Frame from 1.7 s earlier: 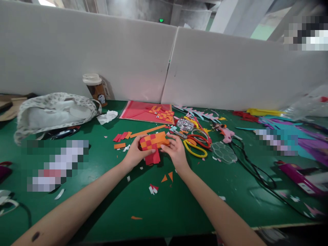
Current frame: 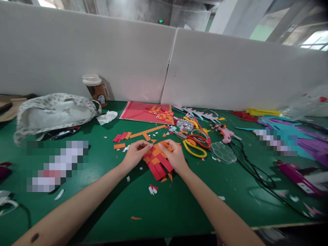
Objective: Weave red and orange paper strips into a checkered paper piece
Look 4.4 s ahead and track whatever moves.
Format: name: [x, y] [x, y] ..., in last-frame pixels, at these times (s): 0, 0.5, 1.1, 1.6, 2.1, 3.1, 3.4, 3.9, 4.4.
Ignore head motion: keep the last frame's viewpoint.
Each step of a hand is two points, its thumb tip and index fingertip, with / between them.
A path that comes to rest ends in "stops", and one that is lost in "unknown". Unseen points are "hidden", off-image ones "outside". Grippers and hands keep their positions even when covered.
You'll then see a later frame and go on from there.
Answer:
red and orange woven paper piece: [157, 161] [157, 162] [158, 160] [159, 162] [159, 160] [155, 157] [152, 152] stops
left hand: [153, 145]/[152, 149] [154, 145]/[153, 148] [155, 148]/[152, 147] [157, 155]/[155, 143] [157, 152]/[152, 145] [156, 151]/[152, 146] [153, 146]/[152, 143] [152, 145]/[149, 142] [154, 147]/[151, 144]
right hand: [160, 145]/[161, 147] [160, 145]/[160, 148] [159, 146]/[162, 140] [159, 147]/[161, 141] [160, 147]/[165, 138] [157, 150]/[160, 143] [158, 149]/[158, 146] [158, 149]/[157, 149] [154, 152]/[157, 150]

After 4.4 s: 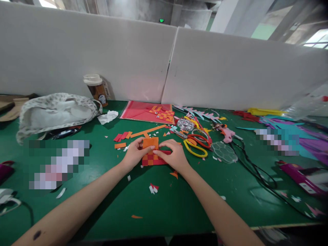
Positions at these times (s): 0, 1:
red and orange woven paper piece: [152, 153] [160, 153]

